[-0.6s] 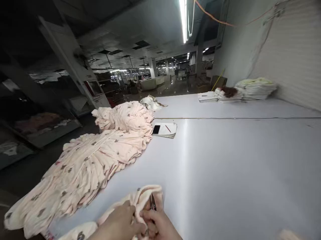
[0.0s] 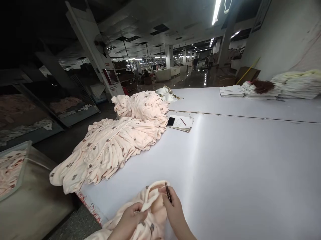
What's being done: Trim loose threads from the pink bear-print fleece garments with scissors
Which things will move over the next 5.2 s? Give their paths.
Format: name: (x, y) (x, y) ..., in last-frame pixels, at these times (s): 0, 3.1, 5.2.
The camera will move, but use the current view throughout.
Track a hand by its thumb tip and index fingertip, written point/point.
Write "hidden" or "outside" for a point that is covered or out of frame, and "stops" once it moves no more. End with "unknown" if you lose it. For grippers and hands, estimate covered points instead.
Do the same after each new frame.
black thread snips: (169, 193) (131, 162) (130, 186)
pink bear-print fleece garment: (145, 217) (102, 200) (106, 199)
left hand: (148, 211)/(145, 214) (106, 184)/(108, 187) (108, 180)/(115, 180)
right hand: (160, 196)/(158, 188) (125, 164)/(128, 166) (127, 185)/(126, 189)

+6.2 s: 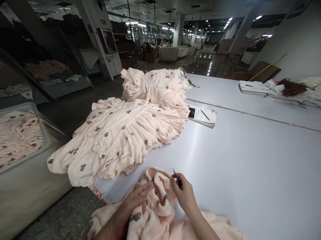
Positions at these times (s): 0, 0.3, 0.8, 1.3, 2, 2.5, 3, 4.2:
black thread snips: (177, 179) (173, 184) (172, 185) (169, 190) (162, 183) (156, 188) (164, 191) (175, 180)
pink bear-print fleece garment: (153, 213) (153, 213) (156, 213) (153, 218) (150, 210) (146, 210) (148, 209) (146, 203)
right hand: (173, 178)/(173, 180) (167, 182)/(172, 188) (169, 193)/(170, 189) (167, 198)/(166, 194) (164, 187)/(162, 184) (158, 190)/(155, 187) (161, 198)/(158, 195) (170, 187)/(172, 185)

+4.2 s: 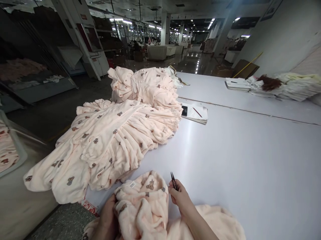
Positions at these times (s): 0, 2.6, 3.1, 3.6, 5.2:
black thread snips: (174, 182) hidden (194, 123) (189, 113) (149, 115)
pink bear-print fleece garment: (145, 212) (293, 168) stops
tied bundle of pink fleece garments: (110, 139) (110, 139) (110, 139) (130, 125) (117, 157)
left hand: (127, 189)/(129, 189) (271, 183)/(273, 177) unknown

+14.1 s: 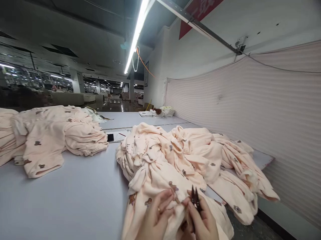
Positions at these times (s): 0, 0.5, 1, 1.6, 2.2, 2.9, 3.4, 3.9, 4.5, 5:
black thread snips: (196, 199) (182, 209) (175, 208) (176, 196) (174, 196) (198, 192) (182, 201) (171, 204) (170, 203) (168, 195)
pink bear-print fleece garment: (168, 203) (172, 202) (170, 198) (171, 193) (172, 196) (178, 196) (176, 198) (172, 196) (169, 196) (170, 193)
left hand: (173, 209)/(173, 194) (162, 199)/(165, 201) (152, 201)/(159, 200) (158, 186)/(161, 183) (161, 184)/(162, 177) (177, 192)/(177, 193) (163, 199)/(161, 197) (156, 185)/(158, 186) (153, 189)/(156, 183) (155, 184)/(155, 193)
right hand: (192, 202)/(191, 194) (180, 205)/(175, 204) (176, 210)/(172, 197) (175, 199)/(169, 194) (178, 201)/(173, 194) (196, 191)/(192, 194) (178, 203)/(177, 198) (167, 205)/(165, 199) (168, 202)/(165, 196) (169, 196)/(164, 190)

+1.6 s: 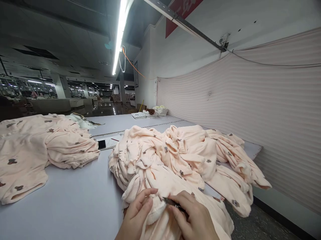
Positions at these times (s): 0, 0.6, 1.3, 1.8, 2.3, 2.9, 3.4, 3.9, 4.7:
black thread snips: (174, 204) (172, 204) (196, 196) (181, 207) (169, 213) (168, 211) (166, 203) (166, 205) (204, 206)
pink bear-print fleece garment: (168, 202) (169, 204) (176, 204) (174, 205) (170, 205) (166, 204) (167, 202) (169, 204) (177, 211)
left hand: (153, 196)/(157, 191) (157, 194)/(158, 184) (174, 199)/(174, 200) (160, 208)/(158, 206) (152, 196)/(154, 196) (149, 200)/(152, 193) (150, 194)/(151, 205) (155, 198)/(162, 201) (162, 183)/(163, 187)
right hand: (173, 207)/(167, 202) (176, 210)/(170, 201) (194, 195)/(191, 198) (176, 210)/(176, 204) (165, 214)/(162, 209) (166, 210)/(162, 204) (166, 205)/(161, 199) (169, 207)/(163, 198) (198, 203)/(195, 203)

